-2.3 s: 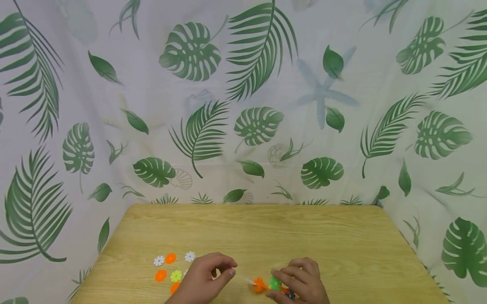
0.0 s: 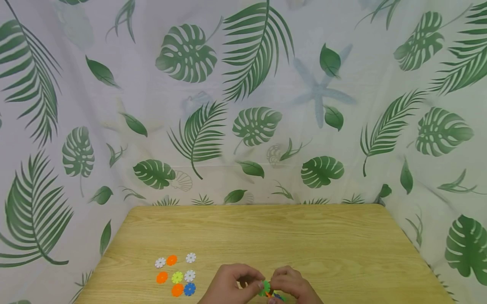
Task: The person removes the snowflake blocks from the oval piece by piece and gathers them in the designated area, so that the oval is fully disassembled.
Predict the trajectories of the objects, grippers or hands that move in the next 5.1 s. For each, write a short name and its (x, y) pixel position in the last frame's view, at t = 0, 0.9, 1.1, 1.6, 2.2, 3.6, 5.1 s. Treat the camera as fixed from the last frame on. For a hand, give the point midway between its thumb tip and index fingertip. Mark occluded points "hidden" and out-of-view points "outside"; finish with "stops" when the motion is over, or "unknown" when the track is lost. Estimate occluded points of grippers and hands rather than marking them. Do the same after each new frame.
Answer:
green snowflake block: (265, 289) (235, 260) (237, 264) (220, 275) (198, 280) (168, 297) (162, 296)
left hand: (270, 270) (246, 247) (244, 250) (230, 259) (211, 265) (183, 280) (178, 279)

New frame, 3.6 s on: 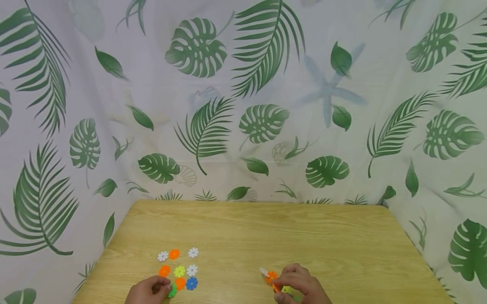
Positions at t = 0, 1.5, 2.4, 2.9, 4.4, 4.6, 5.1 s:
multicolored snowflake block assembly: (281, 286) (281, 287) (281, 292) (281, 293) (272, 291) stops
orange snowflake block: hidden hidden hidden hidden (263, 287) (261, 280) (254, 270)
blue snowflake block: hidden hidden hidden hidden (274, 291) (273, 284) (276, 280)
left hand: (186, 275) (181, 274) (224, 261) (253, 267) (270, 272) (268, 269) (259, 262)

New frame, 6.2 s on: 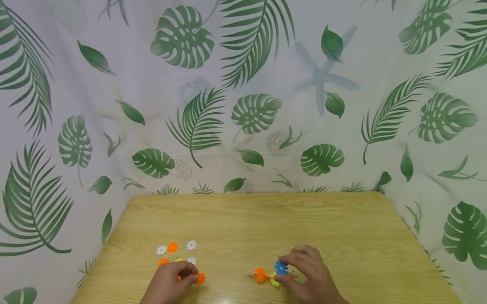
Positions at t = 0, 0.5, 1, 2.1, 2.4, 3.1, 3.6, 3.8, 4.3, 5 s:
multicolored snowflake block assembly: (275, 276) (274, 277) (274, 278) (274, 285) (273, 286) (271, 287) (273, 286) (271, 288) (269, 289) (270, 280)
orange snowflake block: (199, 279) (193, 286) (191, 288) hidden hidden (189, 288) stops
blue snowflake block: (281, 268) (280, 268) (280, 269) (276, 272) (274, 273) (269, 278) (265, 280) (264, 282) (261, 280) (242, 267)
left hand: (212, 266) (205, 271) (204, 273) (221, 263) (240, 265) (267, 264) (268, 266) (267, 265) (263, 263) (246, 254)
right hand: (281, 259) (281, 260) (280, 262) (278, 264) (276, 265) (271, 271) (269, 273) (272, 276) (274, 274) (277, 267)

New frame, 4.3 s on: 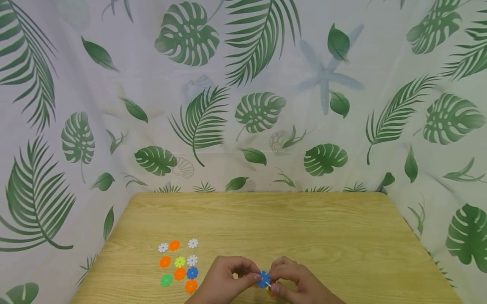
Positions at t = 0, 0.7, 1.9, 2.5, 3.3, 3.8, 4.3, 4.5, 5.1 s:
blue snowflake block: (263, 279) (244, 266) (211, 266) (193, 270) (176, 283) (174, 287) stops
white snowflake block: (269, 285) (273, 278) stops
left hand: (266, 263) (249, 253) (221, 252) (204, 256) (189, 266) (187, 271) (186, 271) (188, 267) (219, 257)
right hand: (277, 274) (280, 267) (279, 263) stops

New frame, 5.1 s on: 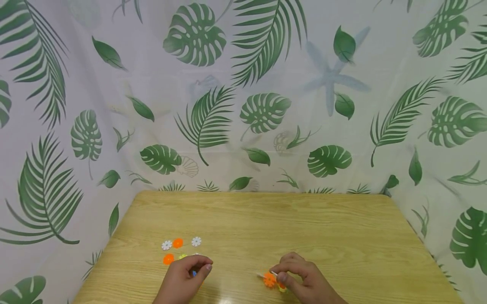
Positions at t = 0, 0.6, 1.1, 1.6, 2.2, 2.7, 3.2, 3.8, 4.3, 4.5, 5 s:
white snowflake block: (274, 274) (270, 276) (265, 282) (265, 276) (262, 270) (258, 268) (247, 261) (207, 250) (189, 258) (184, 260) (169, 276)
left hand: (223, 255) (255, 262) (271, 270) (268, 264) (265, 259) (261, 259) (249, 250) (214, 244) (198, 249) (193, 250) (179, 264)
right hand: (281, 262) (278, 265) (272, 271) (270, 267) (269, 263) (267, 263) (269, 262) (284, 257) stops

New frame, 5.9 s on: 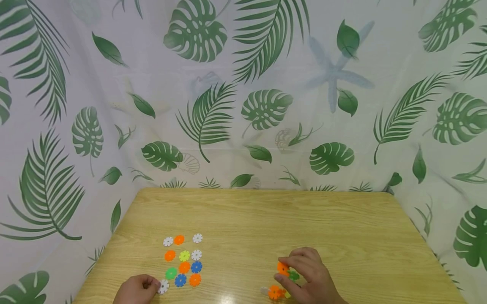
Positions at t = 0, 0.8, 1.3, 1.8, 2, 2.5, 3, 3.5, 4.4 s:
multicolored snowflake block assembly: (285, 282) (285, 282) (283, 281) (282, 280) (281, 280) (278, 278) (276, 278) (274, 276) (271, 275)
left hand: (174, 275) (175, 273) (193, 260) (225, 260) (235, 256) (253, 249) (268, 252) (271, 255) (268, 258)
right hand: (281, 259) (282, 259) (280, 260) (278, 260) (277, 260) (277, 260) (272, 261) (269, 262) (274, 265)

